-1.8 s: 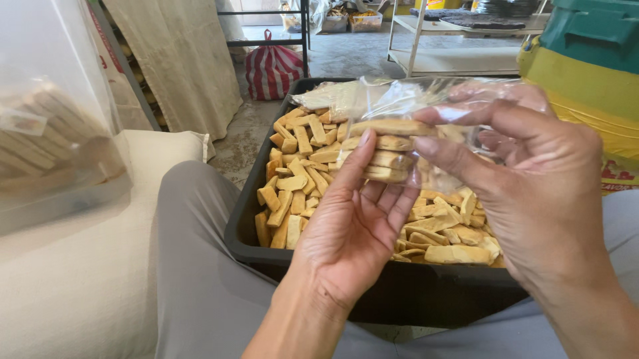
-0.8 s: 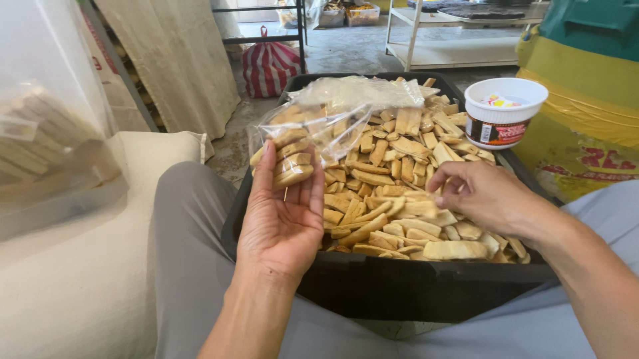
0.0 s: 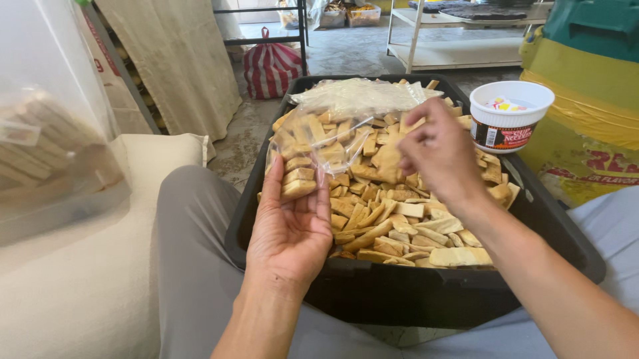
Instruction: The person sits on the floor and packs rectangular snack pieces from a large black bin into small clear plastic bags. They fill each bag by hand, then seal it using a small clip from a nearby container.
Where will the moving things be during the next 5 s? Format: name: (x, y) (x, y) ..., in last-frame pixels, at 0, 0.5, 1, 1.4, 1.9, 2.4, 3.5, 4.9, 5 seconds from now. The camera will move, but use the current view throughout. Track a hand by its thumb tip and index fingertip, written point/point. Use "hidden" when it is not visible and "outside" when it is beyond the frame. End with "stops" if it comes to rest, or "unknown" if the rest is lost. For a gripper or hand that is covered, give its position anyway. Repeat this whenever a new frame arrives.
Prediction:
clear plastic bag of snack pieces: (316, 155) (330, 155) (370, 148) (366, 153) (338, 168) (338, 162) (334, 168) stops
golden rectangular snack piece: (297, 152) (313, 149) (354, 142) (355, 151) (324, 170) (325, 163) (320, 171) stops
golden rectangular snack piece: (393, 152) (401, 106) (349, 127) (353, 137) (323, 157) (324, 151) (318, 159) stops
left hand: (278, 159)/(291, 160) (293, 157)/(307, 157) (338, 144)/(356, 143) (319, 144)/(336, 145) (294, 161)/(309, 163) (293, 155)/(312, 157) (290, 162)/(306, 162) stops
right hand: (399, 141)/(404, 125) (433, 114)/(424, 73) (377, 131)/(362, 113) (424, 104)/(404, 103) (391, 201)/(391, 186) (446, 129)/(444, 113) (404, 203)/(412, 186) (497, 161)/(494, 154) (489, 174)/(492, 163)

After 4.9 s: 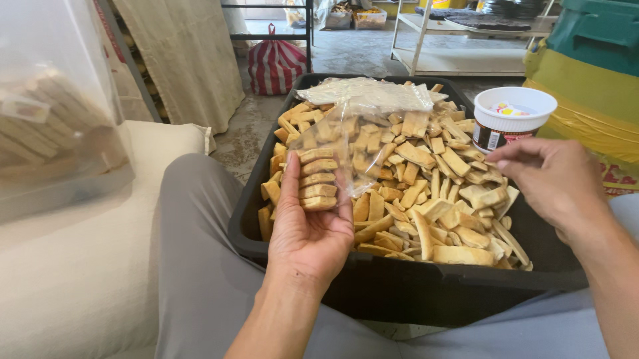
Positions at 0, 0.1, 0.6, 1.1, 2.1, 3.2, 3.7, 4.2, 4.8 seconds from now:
clear plastic bag of snack pieces: (332, 163) (334, 164) (336, 167) (336, 167) (389, 145) (397, 152) (387, 165) (343, 133) (372, 148)
golden rectangular snack piece: (318, 166) (320, 167) (323, 169) (323, 169) (375, 132) (363, 133) (353, 145) hidden hidden
golden rectangular snack piece: (318, 154) (319, 155) (322, 157) (322, 157) (372, 118) hidden hidden hidden hidden
pale rectangular snack piece: (415, 156) (415, 156) (412, 158) (434, 151) (379, 110) (382, 111) (374, 122) hidden hidden
long golden snack piece: hidden hidden hidden hidden hidden hidden hidden (450, 165) (454, 97)
left hand: (290, 155)/(307, 155) (293, 156)/(308, 155) (295, 158)/(312, 155) (297, 158)/(310, 158) (350, 128)/(366, 130) (383, 130)/(386, 120) (365, 147)/(379, 150) (299, 120)/(323, 121) (330, 133)/(351, 135)
right hand: (496, 167)/(494, 160) (488, 179)/(491, 169) (419, 165)/(420, 154) (463, 156)/(452, 148) (409, 126)/(404, 99) (432, 142)/(418, 128) (400, 149)/(393, 142) (456, 155)/(467, 159) (480, 106)/(479, 82)

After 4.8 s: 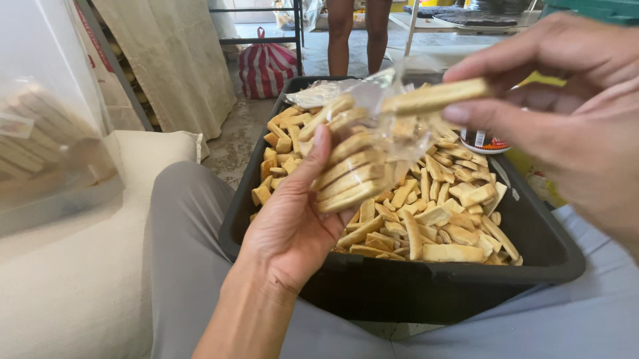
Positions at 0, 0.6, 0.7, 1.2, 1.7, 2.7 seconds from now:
clear plastic bag of snack pieces: (361, 150) (362, 168) (364, 167) (390, 205) (398, 206) (354, 167)
long golden snack piece: (437, 97) (345, 126) (348, 122) (389, 156) (396, 159) (324, 140)
left hand: (318, 136)/(340, 138) (340, 144)/(353, 141) (337, 141)/(354, 142) (364, 172)/(382, 172) (375, 173)/(384, 175) (328, 145)/(335, 151)
right hand: (463, 105)/(461, 82) (424, 159)/(413, 140) (417, 151)/(423, 104) (434, 188)/(366, 150) (412, 194)/(379, 149) (443, 114)/(448, 118)

